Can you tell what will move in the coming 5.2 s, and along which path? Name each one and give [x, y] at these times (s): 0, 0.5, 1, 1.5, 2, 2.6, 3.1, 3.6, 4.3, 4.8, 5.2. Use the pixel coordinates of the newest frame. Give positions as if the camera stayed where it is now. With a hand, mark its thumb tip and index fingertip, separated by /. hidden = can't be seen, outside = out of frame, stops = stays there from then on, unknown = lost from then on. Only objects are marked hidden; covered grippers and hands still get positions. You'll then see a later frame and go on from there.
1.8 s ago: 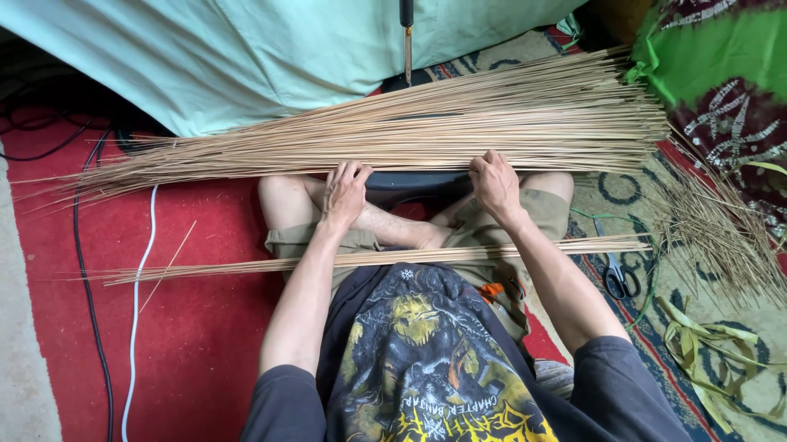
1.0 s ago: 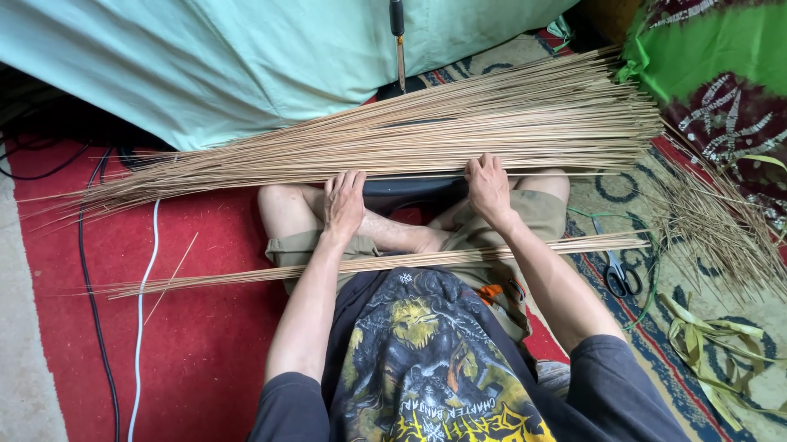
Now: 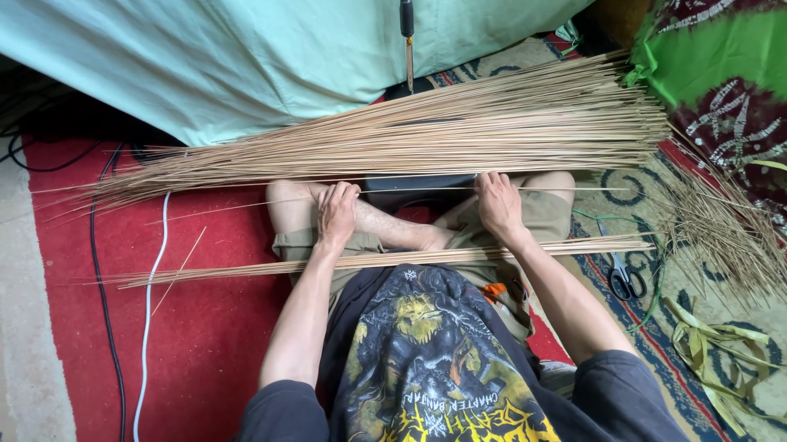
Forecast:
single thin palm stick: [387, 190] [395, 208] [389, 218] [391, 219] [390, 216] [401, 217] [402, 219] [404, 220] [406, 227] [410, 224] [413, 223]
left hand: [356, 193]/[359, 192] [352, 212]/[355, 209] [352, 219]/[354, 217] [359, 219]/[361, 217] [398, 218]/[398, 215] [432, 213]/[434, 215] [429, 208]/[421, 210] [431, 216]/[434, 218] [430, 211]/[432, 215] [432, 222]/[432, 217] [427, 224]/[430, 220]
right hand: [475, 190]/[480, 189] [476, 211]/[477, 210] [450, 223]/[455, 221] [439, 219]/[441, 217] [447, 198]/[447, 205] [446, 199]/[447, 207] [446, 200]/[447, 209] [445, 201]/[447, 209] [439, 214]/[440, 220] [454, 205]/[451, 208] [469, 198]/[468, 201]

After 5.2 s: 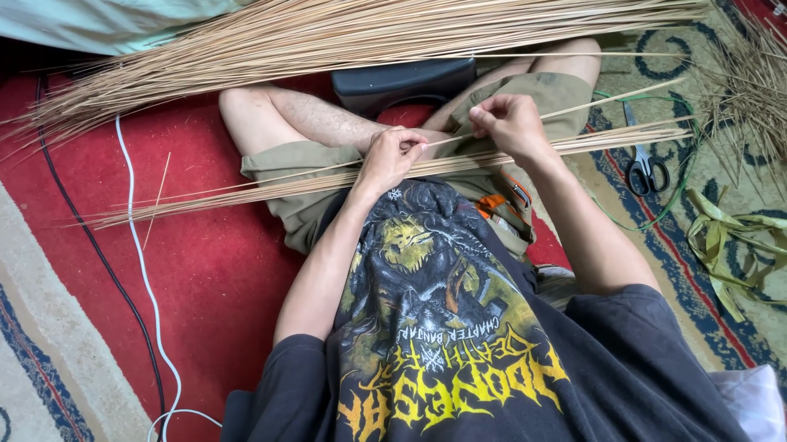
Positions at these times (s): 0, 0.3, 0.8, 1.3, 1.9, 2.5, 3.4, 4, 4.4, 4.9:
thin bundle of palm sticks: [396, 171] [396, 171] [396, 171] [396, 171] [396, 171] [396, 171] [388, 175] [385, 168] [381, 194] [381, 194]
left hand: [422, 149]/[427, 144] [423, 151]/[427, 145] [422, 152]/[426, 147] [425, 150]/[425, 144] [425, 152]/[426, 148] [421, 153]/[426, 149] [369, 179]/[370, 173] [364, 160]/[363, 155] [349, 120]/[356, 116] [333, 103]/[335, 87]
right hand: [473, 114]/[474, 117] [443, 140]/[444, 137] [440, 142]/[444, 141] [473, 111]/[476, 113] [650, 46]/[655, 37] [456, 145]/[458, 146] [447, 171]/[449, 165] [450, 145]/[452, 135] [464, 118]/[467, 105] [485, 97]/[488, 90]

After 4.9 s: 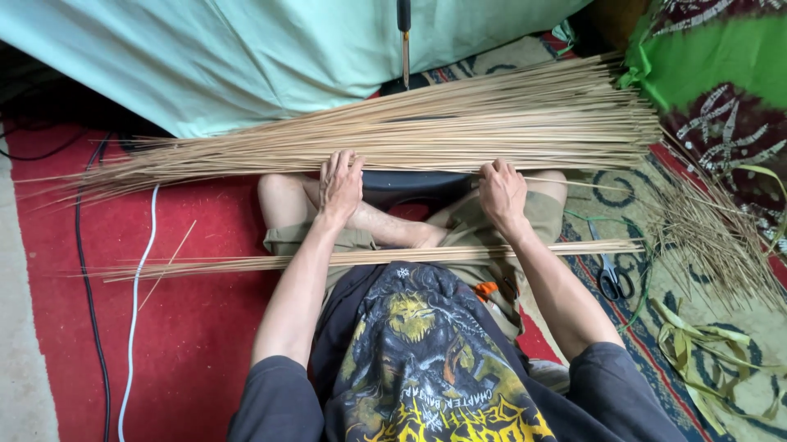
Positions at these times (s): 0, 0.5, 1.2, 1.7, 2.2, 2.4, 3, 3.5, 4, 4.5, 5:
thin bundle of palm sticks: [379, 257] [379, 257] [379, 257] [379, 257] [379, 257] [379, 257] [379, 257] [396, 253] [396, 251] [389, 248] [389, 248]
single thin palm stick: hidden [387, 169] [391, 181] [399, 193] [400, 215] [402, 231] [403, 254] hidden hidden hidden hidden
left hand: [358, 172]/[363, 160] [360, 168]/[359, 167] [357, 180]/[356, 179] [353, 194]/[355, 192] [349, 218]/[351, 213] [355, 237]/[354, 233] [363, 257]/[367, 254] [363, 264]/[365, 260] [366, 255]/[365, 250] [368, 217]/[366, 208] [378, 184]/[375, 172]
right hand: [481, 181]/[484, 176] [492, 174]/[492, 175] [487, 183]/[488, 181] [483, 198]/[486, 197] [483, 219]/[484, 219] [485, 233]/[485, 233] [478, 256]/[479, 255] [467, 261]/[470, 259] [463, 253]/[469, 250] [471, 218]/[475, 211] [479, 171]/[480, 160]

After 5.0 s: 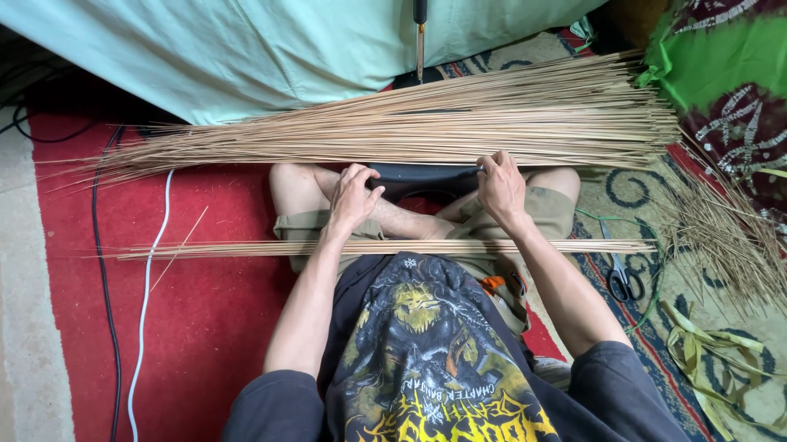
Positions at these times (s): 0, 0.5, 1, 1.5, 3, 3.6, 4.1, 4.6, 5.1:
single thin palm stick: hidden hidden hidden [420, 177] [401, 235] hidden hidden hidden hidden
left hand: [380, 191]/[377, 178] [390, 185]/[389, 167] [389, 186]/[393, 174] [389, 183]/[393, 176] [366, 239]/[367, 236] [365, 239]/[366, 237] [365, 235]/[361, 234] [368, 232]/[362, 232] [365, 201]/[359, 181]
right hand: [479, 176]/[480, 165] [477, 174]/[477, 169] [474, 174]/[477, 174] [472, 177]/[476, 175] [459, 240]/[462, 238] [449, 244]/[452, 238] [447, 238]/[449, 233] [450, 237]/[452, 229] [468, 192]/[472, 171]

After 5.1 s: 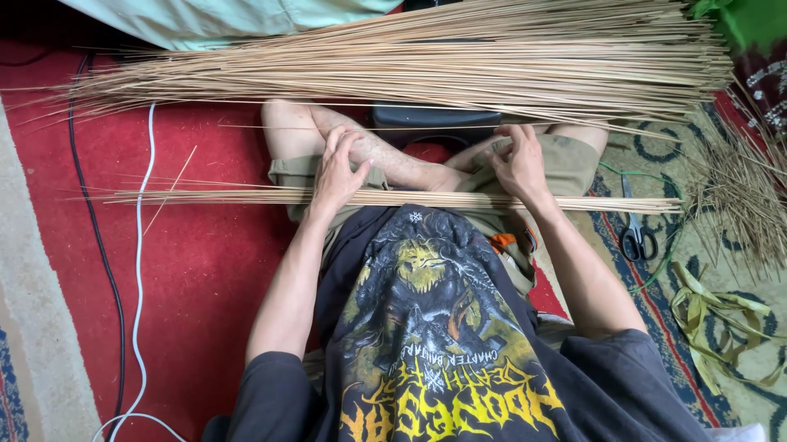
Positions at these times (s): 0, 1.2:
single thin palm stick: [435, 128] [441, 148]
right hand: [488, 157]/[496, 132] [519, 156]/[548, 117]

